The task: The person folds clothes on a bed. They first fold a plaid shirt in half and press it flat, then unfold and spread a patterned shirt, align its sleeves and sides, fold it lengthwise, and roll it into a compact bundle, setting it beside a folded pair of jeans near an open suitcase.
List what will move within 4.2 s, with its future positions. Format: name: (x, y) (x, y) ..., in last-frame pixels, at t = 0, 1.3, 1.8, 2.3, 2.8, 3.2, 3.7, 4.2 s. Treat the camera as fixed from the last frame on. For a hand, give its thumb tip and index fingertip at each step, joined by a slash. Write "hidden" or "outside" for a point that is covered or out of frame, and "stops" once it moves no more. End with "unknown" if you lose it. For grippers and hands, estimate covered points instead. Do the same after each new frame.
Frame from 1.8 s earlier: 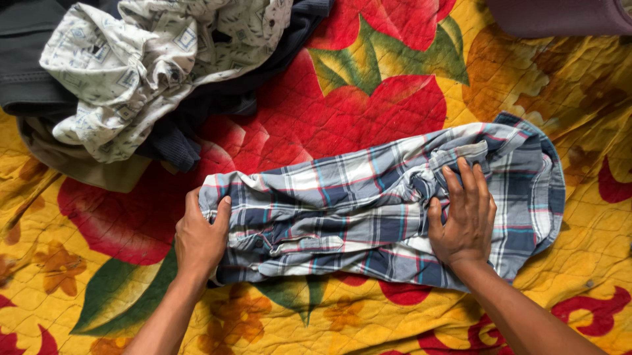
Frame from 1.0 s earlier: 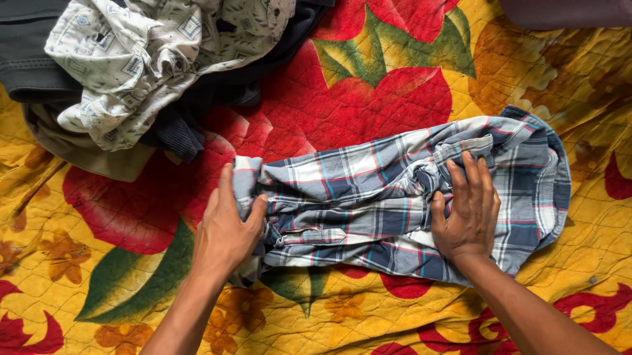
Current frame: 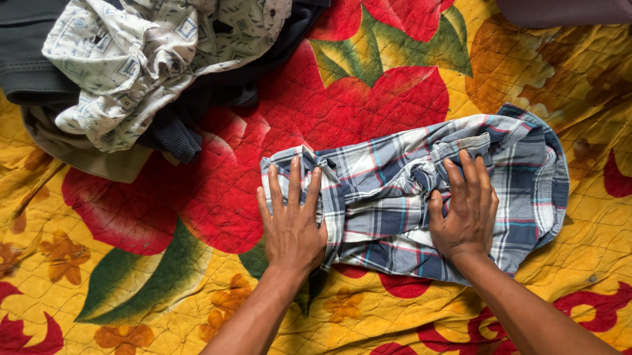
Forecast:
blue plaid shirt: (413, 200) (396, 199) (382, 199) (388, 197) (403, 198) (419, 197) (426, 197) (424, 198)
left hand: (319, 222)/(316, 170) (296, 221)/(291, 171) (271, 204)/(241, 190) (283, 197)/(259, 190) (284, 187)/(298, 180) (355, 184)/(334, 149) (395, 191)/(379, 153) (386, 187)/(373, 154)
right hand: (435, 195)/(448, 162) (414, 191)/(430, 158) (406, 191)/(421, 158) stops

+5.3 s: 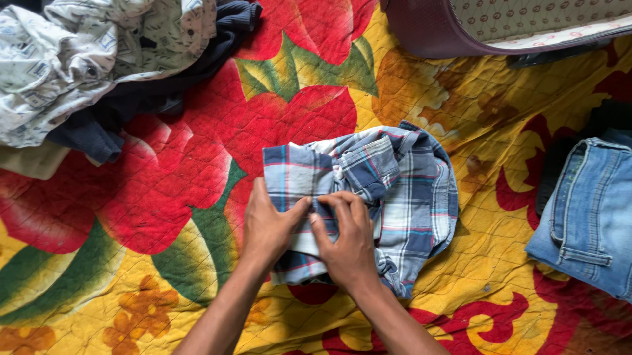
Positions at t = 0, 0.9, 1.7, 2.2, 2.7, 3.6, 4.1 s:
blue plaid shirt: (357, 207) (385, 209) (396, 211) (393, 213) (384, 214) (373, 210) (373, 213)
left hand: (309, 197)/(276, 188) (371, 196)/(353, 174) (412, 198)/(408, 169) (411, 206)/(418, 166) (408, 212)/(412, 171) (367, 205)/(322, 172) (380, 220)/(358, 182)
right hand: (314, 219)/(323, 200) (410, 185)/(364, 194) (433, 192)/(412, 187) (423, 201)/(441, 182) (419, 209)/(433, 184) (408, 207)/(425, 181) (405, 207)/(421, 183)

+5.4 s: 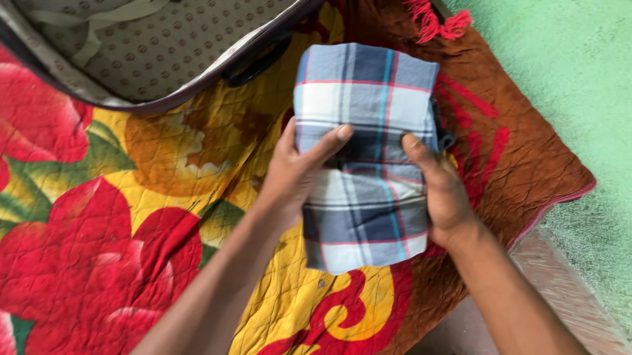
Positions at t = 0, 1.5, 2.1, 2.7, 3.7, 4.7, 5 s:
blue plaid shirt: (365, 158) (395, 146) (428, 135) (428, 135) (428, 135) hidden hidden
left hand: (345, 133)/(328, 112) (332, 200)/(316, 160) (263, 240)/(259, 207) (204, 272)/(186, 240) (204, 284)/(180, 253) (181, 283)/(173, 260) (165, 287)/(158, 264)
right hand: (413, 142)/(384, 129) (418, 141)/(445, 133) (316, 206)/(312, 178) (246, 257)/(245, 219) (234, 260)/(232, 227) (249, 258)/(247, 226) (252, 260)/(250, 226)

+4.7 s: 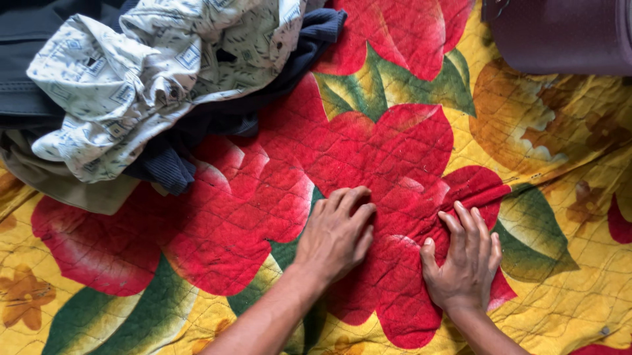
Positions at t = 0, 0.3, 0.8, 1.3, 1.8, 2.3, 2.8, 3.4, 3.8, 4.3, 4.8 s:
white patterned shirt: (158, 81) (158, 81) (158, 81) (158, 81) (158, 81) (199, 66) (332, 110) (328, 105) (327, 102) (326, 115) (326, 114)
left hand: (369, 229)/(371, 205) (357, 225)/(362, 202) (359, 224)/(362, 204) (312, 185)/(305, 159) (213, 115)/(211, 72) (241, 123)/(214, 108) (386, 230)/(386, 205) (337, 216)/(312, 164) (328, 212)/(301, 169) (321, 201)/(293, 163) (319, 204)/(291, 163)
right hand: (426, 241)/(444, 212) (427, 244)/(445, 214) (426, 244)/(444, 214) (433, 243)/(450, 211) (438, 241)/(457, 210) (438, 242)/(457, 212) (437, 245)/(455, 216) (435, 253)/(452, 223) (430, 251)/(447, 221) (426, 245)/(444, 215) (424, 246)/(441, 217)

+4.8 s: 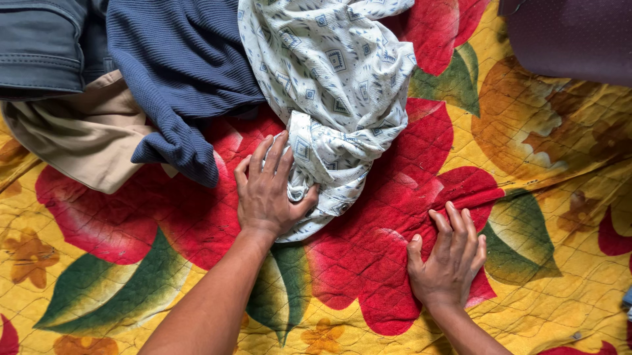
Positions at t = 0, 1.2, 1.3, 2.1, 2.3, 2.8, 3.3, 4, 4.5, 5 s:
white patterned shirt: (326, 104) (324, 96) (325, 95) (327, 106) (327, 104) (330, 105) (330, 117) (329, 128) (327, 134) (332, 132)
left hand: (316, 189)/(291, 147) (314, 195)/(291, 154) (315, 197)/(291, 153) (317, 189)/(295, 142) (315, 206)/(293, 161) (353, 209)/(345, 201) (332, 205)/(326, 162) (342, 232)/(332, 229) (322, 213)/(314, 202) (316, 210)/(318, 200)
right hand: (415, 238)/(435, 211) (413, 243)/(432, 217) (413, 243)/(432, 217) (350, 194)/(358, 162) (346, 210)/(358, 171) (353, 219)/(355, 193) (348, 227)/(363, 206) (376, 257)/(367, 228) (365, 230)/(360, 196) (375, 208)/(382, 191)

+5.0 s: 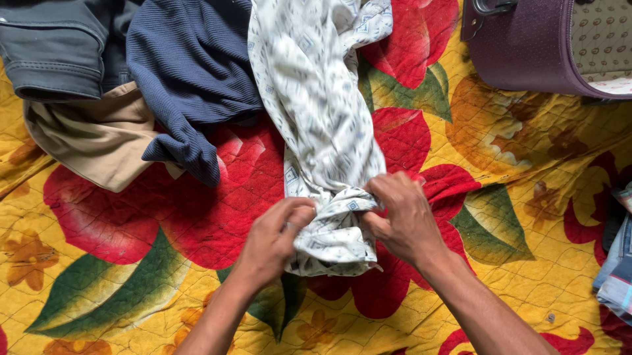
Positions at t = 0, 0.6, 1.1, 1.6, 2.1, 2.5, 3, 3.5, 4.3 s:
white patterned shirt: (324, 133) (337, 144) (333, 144) (331, 147) (330, 146) (336, 145) (338, 145) (340, 140) (340, 164)
left hand: (310, 212)/(311, 206) (315, 261)/(312, 202) (323, 240)/(307, 205) (326, 266)/(306, 218) (324, 261)/(294, 215) (337, 301)/(310, 244) (266, 197)/(253, 186) (273, 205)/(281, 183) (272, 225)/(272, 214)
right hand: (365, 213)/(371, 197) (369, 219)/(363, 214) (363, 228)/(354, 216) (364, 221)/(351, 217) (363, 217)/(349, 216) (362, 238)/(342, 227) (379, 247)/(377, 239) (420, 218)/(412, 216) (359, 255)/(350, 255)

